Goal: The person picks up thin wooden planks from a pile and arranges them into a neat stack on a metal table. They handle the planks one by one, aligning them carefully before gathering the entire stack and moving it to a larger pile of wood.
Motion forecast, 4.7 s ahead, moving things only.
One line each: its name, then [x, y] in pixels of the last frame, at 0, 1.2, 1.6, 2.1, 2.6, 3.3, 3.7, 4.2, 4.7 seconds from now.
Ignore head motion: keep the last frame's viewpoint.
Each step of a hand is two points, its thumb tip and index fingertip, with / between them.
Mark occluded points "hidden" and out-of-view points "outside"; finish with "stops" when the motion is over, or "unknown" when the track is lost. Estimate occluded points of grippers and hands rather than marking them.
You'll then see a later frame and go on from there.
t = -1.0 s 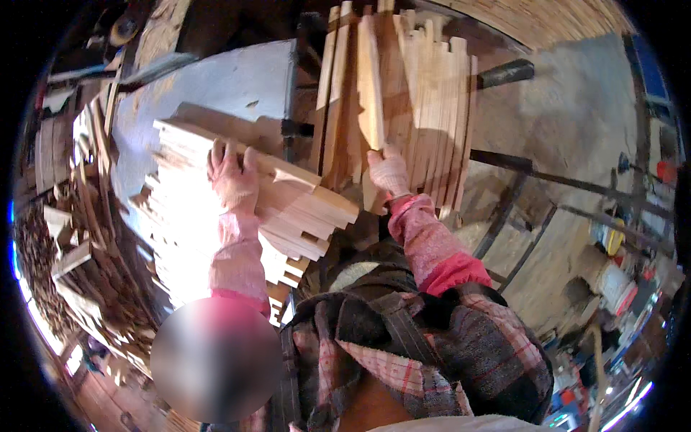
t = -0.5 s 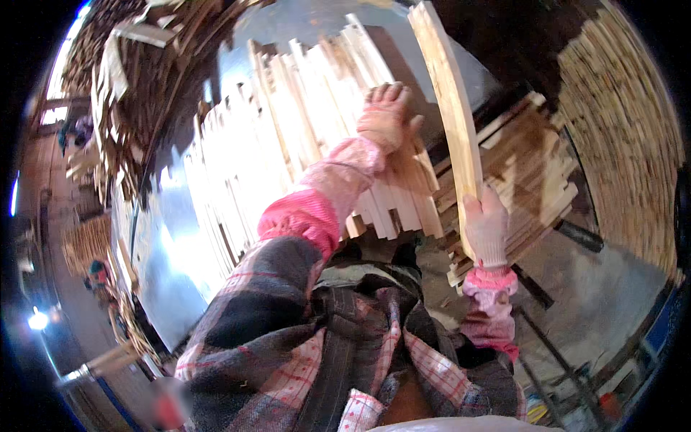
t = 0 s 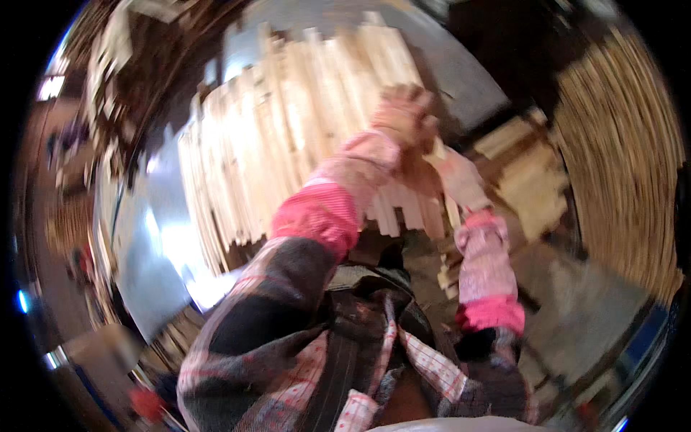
single thin wooden plank: [430, 149] [423, 137] [423, 137] [423, 137] [426, 112] [416, 88] [425, 94] [421, 91] hidden
left hand: [433, 122]/[429, 99] [406, 122]/[407, 102] [347, 217]/[345, 197] [346, 261]/[343, 244] [353, 224]/[348, 219] [342, 221]/[323, 210] [355, 211]/[342, 209] [334, 155]/[318, 164] [320, 126]/[308, 131]
right hand: [428, 160]/[428, 150] [475, 230]/[480, 218] [428, 168]/[443, 149] [444, 147]/[460, 130] [417, 118]/[435, 122] [417, 116]/[434, 117] [416, 116]/[434, 117] [415, 106]/[442, 115] [423, 101]/[435, 117]

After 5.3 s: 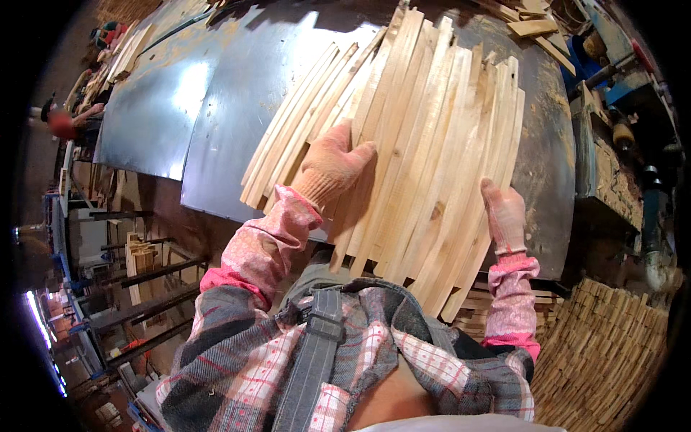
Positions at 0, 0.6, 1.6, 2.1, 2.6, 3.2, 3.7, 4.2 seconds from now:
wide bundle of thin wooden planks: [426, 171] [392, 165] [412, 165] [413, 170] [406, 163] stops
small bunch of thin wooden planks: [285, 121] [285, 121] [276, 115] [311, 122] [311, 125] [304, 131] [305, 138] [295, 133]
left hand: [373, 145]/[362, 131] [321, 132]/[319, 124] [286, 114]/[280, 118] [324, 126]/[310, 130] [311, 118]/[319, 116] [304, 149]/[307, 144] [299, 148]/[305, 144] [289, 147]/[293, 151]
right hand: [485, 180]/[485, 191] [427, 176]/[449, 187] [446, 168]/[458, 182] [450, 173]/[463, 188] [389, 122]/[406, 95] [308, 119]/[311, 107] [299, 128]/[320, 126] [296, 124]/[318, 122]

